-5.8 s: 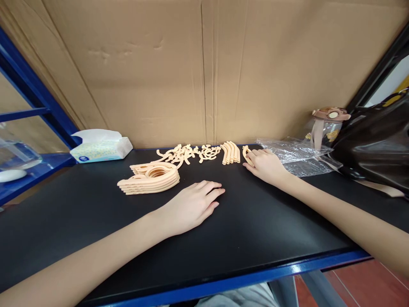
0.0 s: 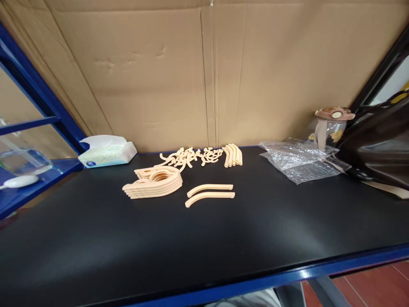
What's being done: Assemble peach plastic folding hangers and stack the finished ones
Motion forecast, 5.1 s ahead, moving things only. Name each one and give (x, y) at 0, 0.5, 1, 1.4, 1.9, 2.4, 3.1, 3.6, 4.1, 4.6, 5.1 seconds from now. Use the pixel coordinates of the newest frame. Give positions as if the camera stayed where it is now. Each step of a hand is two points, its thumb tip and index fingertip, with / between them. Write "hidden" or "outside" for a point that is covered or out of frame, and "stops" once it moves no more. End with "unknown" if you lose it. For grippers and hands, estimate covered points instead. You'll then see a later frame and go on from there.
peach curved hanger arm: (210, 195) (210, 195) (210, 195) (214, 192) (214, 188) (216, 185) stops
peach curved hanger arm: (210, 187) (210, 187) (210, 187) (215, 187) (214, 184) (216, 181) stops
small peach S-shaped hanger clip: hidden hidden hidden hidden hidden hidden hidden hidden hidden (184, 158) (192, 144)
small peach S-shaped hanger clip: hidden hidden hidden hidden hidden hidden hidden hidden hidden (186, 160) (193, 147)

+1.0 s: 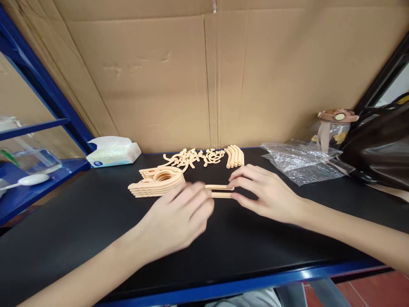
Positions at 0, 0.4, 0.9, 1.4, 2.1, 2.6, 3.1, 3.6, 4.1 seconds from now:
peach curved hanger arm: (213, 195) (215, 193) (215, 189) (217, 186) stops
peach curved hanger arm: (212, 187) (216, 188) (215, 185) (217, 182) stops
small peach S-shaped hanger clip: hidden hidden hidden hidden hidden hidden hidden (186, 159) (194, 146)
small peach S-shaped hanger clip: hidden hidden hidden hidden hidden hidden hidden (187, 161) (195, 148)
left hand: (208, 209)/(210, 197) (210, 195)/(214, 185) (208, 188)/(210, 186) (201, 191)/(212, 184) (208, 189)/(211, 182) (195, 148)/(184, 151) (198, 163)/(185, 162) (195, 160)/(191, 161) (196, 154)/(192, 149)
right hand: (235, 195)/(230, 189) (226, 198)/(223, 185) (229, 189)/(225, 187) (232, 186)/(227, 183) (231, 186)/(224, 180) (232, 186)/(226, 182) (233, 186)/(227, 182) stops

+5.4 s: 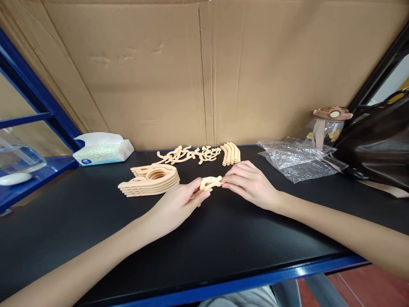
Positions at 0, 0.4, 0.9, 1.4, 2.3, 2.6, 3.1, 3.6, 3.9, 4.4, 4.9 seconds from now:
small peach S-shaped hanger clip: (205, 182) (206, 186) (206, 189) (206, 190) (206, 199) stops
small peach S-shaped hanger clip: (206, 185) (207, 190) (208, 193) (207, 193) (207, 201) stops
left hand: (210, 193)/(203, 198) (208, 194)/(210, 204) (214, 198)/(219, 204) (214, 198)/(220, 204) (209, 205)/(215, 194) (208, 204)/(216, 195) (208, 206)/(214, 194) (203, 172)/(201, 169) (205, 158)/(204, 158) (211, 152)/(209, 155) (211, 151)/(209, 154)
right hand: (225, 185)/(221, 184) (224, 189)/(220, 176) (226, 191)/(217, 186) (225, 194)/(217, 186) (221, 199)/(217, 196) (221, 201)/(219, 198) (222, 202)/(222, 199) (222, 203)/(221, 198) (223, 202)/(223, 198) (225, 201)/(223, 198) (226, 200)/(225, 197)

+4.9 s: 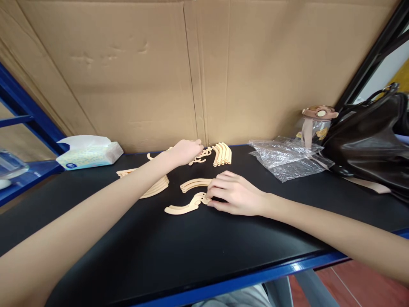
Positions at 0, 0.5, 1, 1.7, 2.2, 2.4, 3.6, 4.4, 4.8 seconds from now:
peach curved hanger arm: (203, 184) (203, 184) (203, 184) (203, 186) (203, 186) (203, 185) (201, 201) (184, 206) (174, 203)
small peach S-shaped hanger clip: (193, 206) (185, 211) stops
peach plastic hanger hook: (202, 153) (206, 171) (207, 188) (218, 161) (219, 162) (220, 162) (220, 162) (216, 169) (215, 173)
left hand: (199, 153)/(197, 156) (192, 171)/(192, 177) (193, 198)/(193, 198) (183, 190)/(176, 194) (183, 190)/(178, 193) (184, 190)/(177, 193) (185, 174)/(184, 178) (196, 188)/(200, 196) (189, 207)/(183, 214)
right hand: (209, 203)/(209, 200) (216, 180)/(205, 162) (210, 184)/(209, 180) (216, 175)/(221, 179) (217, 175)/(219, 177) (217, 175)/(219, 178) (214, 174)/(217, 180) (209, 188)/(214, 182) (211, 188)/(212, 187)

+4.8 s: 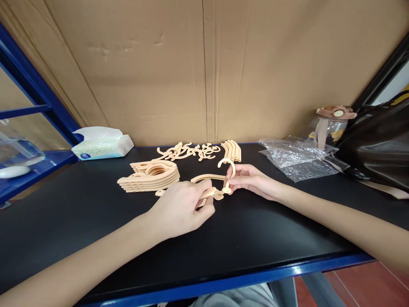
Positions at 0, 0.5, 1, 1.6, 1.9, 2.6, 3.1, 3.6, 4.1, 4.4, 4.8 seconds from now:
peach curved hanger arm: (189, 196) (194, 193) (198, 197) (197, 198) (197, 197) (193, 195) (196, 196) (196, 198) stops
left hand: (206, 200)/(201, 206) (216, 196)/(211, 197) (217, 204)/(217, 200) (216, 203)/(216, 197) (216, 205)/(215, 199) (209, 195)/(203, 199) (213, 197)/(208, 198) (213, 200)/(208, 200) (212, 198)/(207, 200) stops
right hand: (229, 182)/(229, 182) (229, 183)/(227, 173) (228, 187)/(224, 177) (226, 187)/(224, 175) (226, 187)/(219, 171) (226, 180)/(221, 160) stops

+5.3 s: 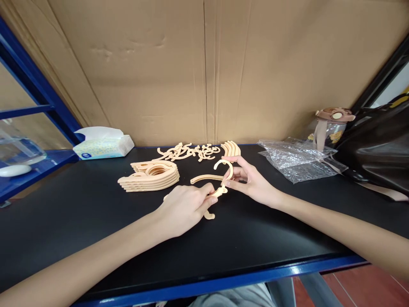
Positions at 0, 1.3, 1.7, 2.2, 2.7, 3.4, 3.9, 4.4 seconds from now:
peach curved hanger arm: (196, 200) (186, 192) (185, 194) (187, 198) (187, 200) (187, 199) (187, 199) (189, 203)
peach curved hanger arm: (213, 177) (221, 180) (226, 179) (227, 181) (228, 183) (228, 186) (228, 187) (230, 183)
peach plastic hanger hook: (231, 167) (200, 158) (201, 158) (207, 158) (211, 159) (211, 160) (210, 159) (215, 163)
left hand: (214, 196)/(208, 201) (204, 171)/(201, 176) (203, 170)/(201, 173) (209, 172)/(212, 174) (212, 176)/(216, 175) (215, 179)/(213, 182) (213, 177)/(213, 180) (215, 184)/(218, 184)
right hand: (224, 183)/(222, 161) (224, 185)/(218, 180) (229, 179)/(225, 181) (223, 186)/(223, 184) (222, 188)/(223, 187) (222, 190)/(221, 189) (222, 190)/(218, 185) (222, 188)/(219, 185)

